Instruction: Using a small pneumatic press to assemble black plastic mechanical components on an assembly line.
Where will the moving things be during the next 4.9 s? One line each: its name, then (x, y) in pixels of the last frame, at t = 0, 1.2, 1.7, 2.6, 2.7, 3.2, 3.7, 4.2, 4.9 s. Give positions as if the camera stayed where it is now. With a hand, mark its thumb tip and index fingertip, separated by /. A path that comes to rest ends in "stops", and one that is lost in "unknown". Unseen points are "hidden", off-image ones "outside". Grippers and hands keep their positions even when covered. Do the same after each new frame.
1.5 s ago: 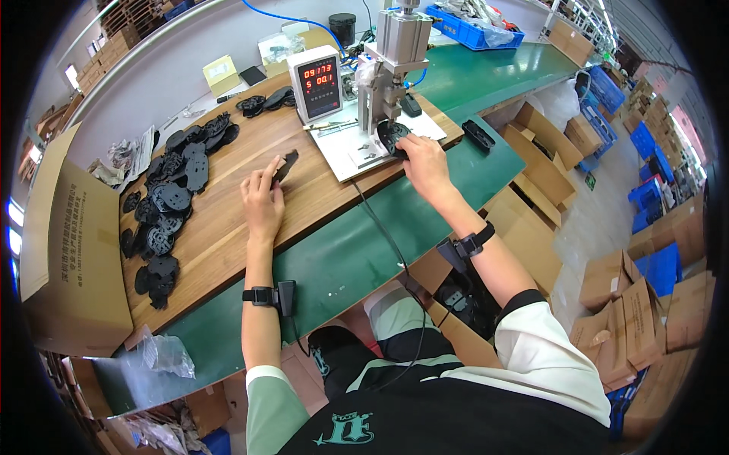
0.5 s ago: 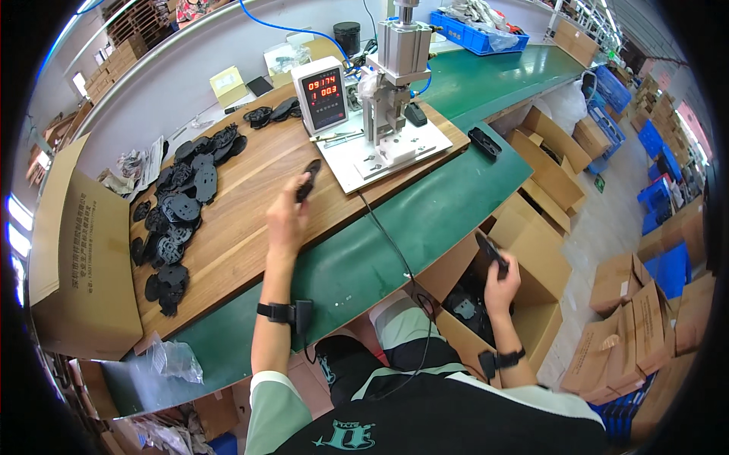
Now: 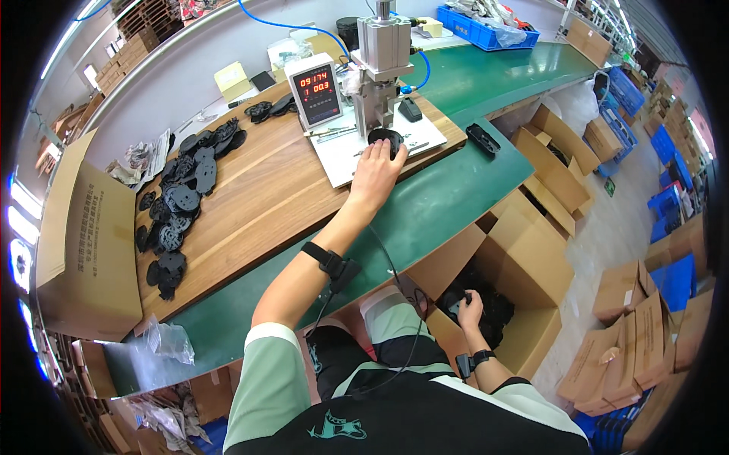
black oval plastic plate: (386, 142) (393, 142) (394, 142) (409, 146) (399, 144) (401, 142) (417, 141) (467, 306) hidden
black oval plastic plate: hidden hidden hidden hidden (180, 258) (235, 236) (232, 234) (241, 230) (271, 265)
left hand: (388, 163)/(401, 145) (394, 166)/(405, 144) (399, 164)/(409, 136) (177, 256)/(159, 252) (184, 254)/(169, 246) (235, 243)/(223, 220) (236, 240)/(213, 223) (242, 240)/(229, 234) (281, 265)/(266, 252)
right hand: (465, 298)/(467, 292) (459, 312)/(458, 304) (419, 181)/(413, 152) (419, 160)/(408, 142) (419, 162)/(408, 143) (418, 159)/(408, 146) (432, 156)/(425, 141) (480, 307)/(483, 302) (287, 272)/(254, 244)

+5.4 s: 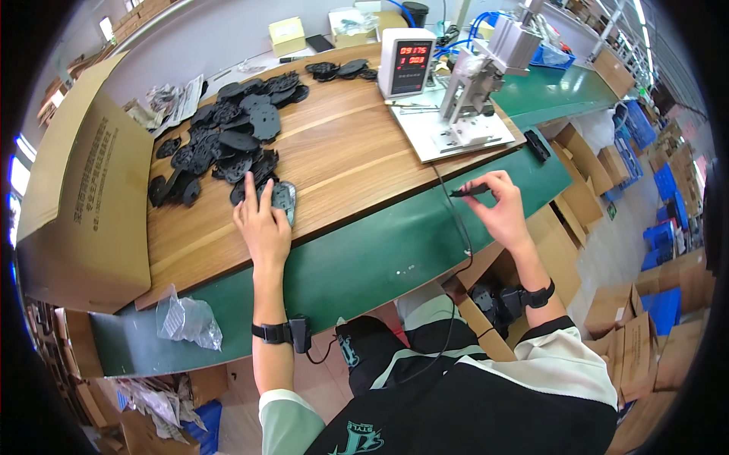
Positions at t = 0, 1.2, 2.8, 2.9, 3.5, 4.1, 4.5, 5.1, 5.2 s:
black oval plastic plate: (470, 190) (479, 135) (472, 133) (472, 133) (472, 133) (470, 132) (473, 128) (514, 290) (503, 299)
black oval plastic plate: (280, 202) (355, 177) (356, 184) (355, 183) (352, 176) (347, 175) (427, 146) (470, 131) (470, 130)
left hand: (272, 211)/(270, 183) (348, 199)/(337, 173) (354, 198)/(354, 181) (353, 197)/(354, 180) (346, 199)/(354, 176) (337, 201)/(348, 170) (415, 176)/(434, 153) (464, 152)/(482, 136) (464, 150)/(482, 134)
right hand: (467, 199)/(466, 187) (488, 152)/(479, 136) (483, 153)/(475, 136) (483, 153)/(475, 136) (483, 152)/(475, 136) (481, 147)/(472, 140) (483, 144)/(476, 135) (512, 290)/(513, 282) (503, 298)/(503, 292)

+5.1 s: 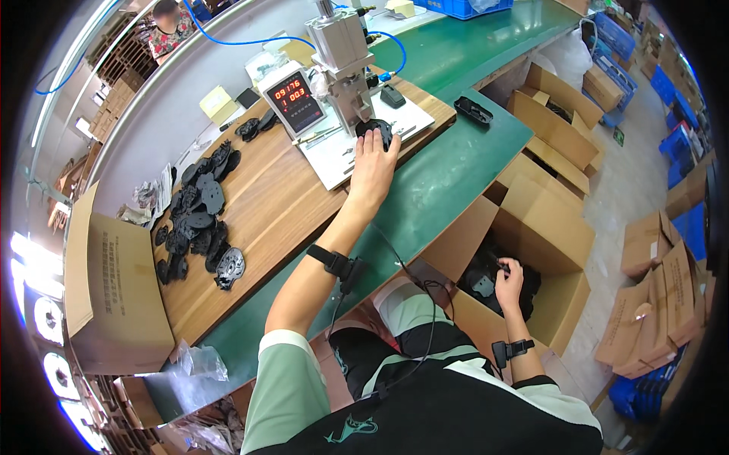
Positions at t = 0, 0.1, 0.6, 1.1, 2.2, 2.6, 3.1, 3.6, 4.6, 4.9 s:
black oval plastic plate: (503, 271) (501, 280) (490, 287) hidden hidden hidden hidden hidden hidden hidden
black oval plastic plate: (375, 134) (375, 132) (380, 132) (379, 134) (376, 136) (381, 133) (507, 264) (480, 285) hidden hidden
black oval plastic plate: (230, 267) (230, 267) (230, 267) (230, 267) (258, 270) (316, 197) (376, 135) (376, 136) (378, 140) (384, 134)
left hand: (379, 157)/(392, 133) (380, 154)/(392, 130) (385, 153)/(397, 132) (381, 157)/(385, 125) (268, 298)/(269, 273) (321, 226)/(327, 200) (381, 157)/(392, 133) (382, 157)/(392, 135) (375, 170)/(373, 134) (254, 221)/(232, 207)
right hand: (502, 271)/(500, 262) (500, 279)/(500, 272) (490, 295)/(492, 287) (413, 169)/(400, 138) (394, 144)/(382, 139) (400, 141)/(387, 133) (502, 266)/(503, 256) (483, 293)/(484, 284) (393, 150)/(382, 137) (403, 147)/(389, 134)

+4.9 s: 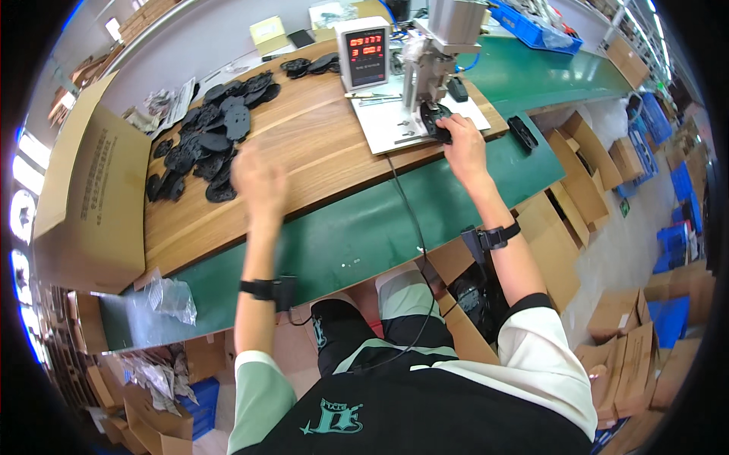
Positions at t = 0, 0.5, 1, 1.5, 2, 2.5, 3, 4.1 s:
black oval plastic plate: (436, 122) (432, 121) (430, 121) (503, 183) (482, 307) hidden hidden hidden
black oval plastic plate: hidden (245, 173) (290, 160) (434, 128) (428, 117) (426, 117) (433, 111) (433, 122)
black oval plastic plate: hidden hidden (234, 183) (234, 183) (234, 183) (234, 183) (234, 183) (310, 183)
left hand: (274, 163)/(256, 141) (242, 185)/(238, 161) (283, 179)/(284, 154) (425, 146)/(443, 129) (422, 136)/(435, 122) (424, 137)/(436, 121) (432, 142)/(446, 106) (316, 209)/(318, 182)
right hand: (449, 140)/(442, 123) (445, 142)/(436, 125) (445, 140)/(434, 125) (502, 195)/(507, 182) (482, 307)/(486, 303) (476, 240)/(484, 224) (442, 141)/(440, 123) (445, 142)/(438, 127)

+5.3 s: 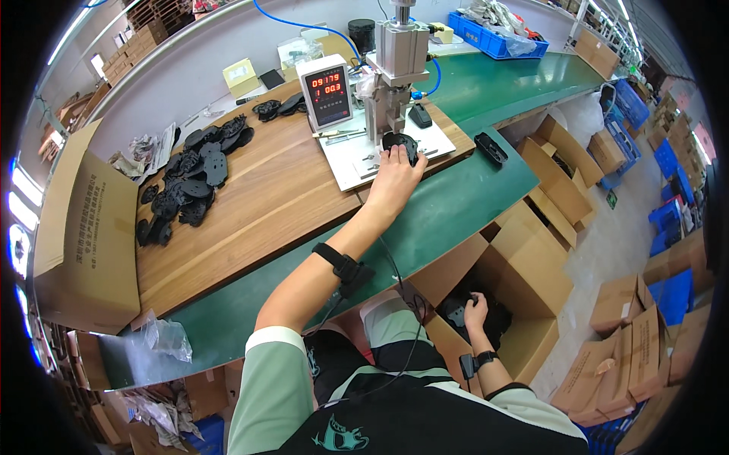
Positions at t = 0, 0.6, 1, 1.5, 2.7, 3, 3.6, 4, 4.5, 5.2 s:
black oval plastic plate: (400, 148) (396, 147) (394, 147) (398, 152) (421, 156) (480, 265) (458, 311) hidden hidden hidden
black oval plastic plate: hidden hidden hidden (188, 223) (366, 174) (395, 150) (395, 148) (392, 149) (400, 149) (403, 152)
left hand: (403, 174)/(416, 153) (396, 174)/(416, 147) (400, 175)/(412, 137) (204, 223)/(190, 215) (365, 202)/(373, 181) (394, 174)/(410, 154) (393, 174)/(408, 154) (392, 172)/(408, 149) (389, 171)/(401, 135) (259, 225)/(251, 218)
right hand: (471, 300)/(472, 293) (458, 249)/(465, 226) (412, 168)/(403, 146) (418, 165)/(406, 147) (428, 172)/(426, 154) (479, 275)/(482, 264) (461, 311)/(465, 304) (462, 277)/(468, 260) (413, 171)/(404, 149) (413, 171)/(404, 155)

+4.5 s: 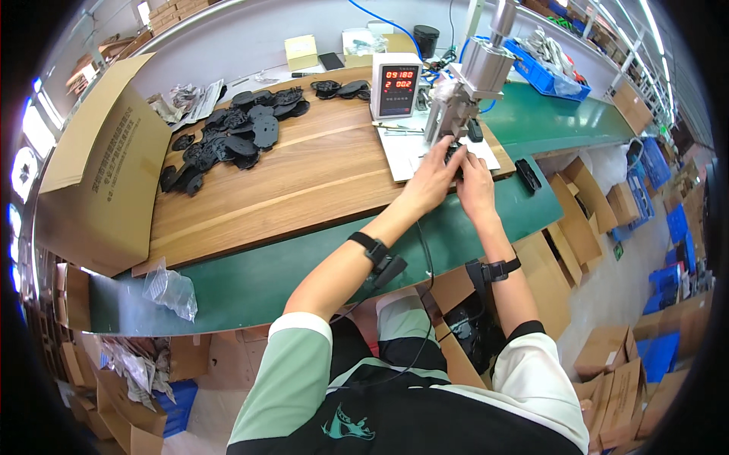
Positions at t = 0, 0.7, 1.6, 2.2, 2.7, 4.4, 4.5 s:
black oval plastic plate: (457, 156) (458, 160) (454, 157) (489, 298) (460, 321) hidden hidden
black oval plastic plate: hidden (295, 184) (372, 178) (453, 157) stops
black oval plastic plate: hidden (289, 165) (321, 180) (321, 180) (321, 180) (337, 177) (338, 177)
black oval plastic plate: hidden (260, 167) (283, 173) stops
left hand: (443, 174)/(463, 144) (302, 195)/(296, 186) (363, 203)/(379, 186) (449, 178)/(467, 163) (451, 179)/(469, 163) (333, 187)/(337, 164) (332, 187)/(339, 165)
right hand: (462, 179)/(459, 157) (463, 179)/(459, 162) (466, 175)/(462, 161) (488, 309)/(493, 295) (460, 329)/(463, 321) (460, 175)/(455, 160) (460, 175)/(455, 160)

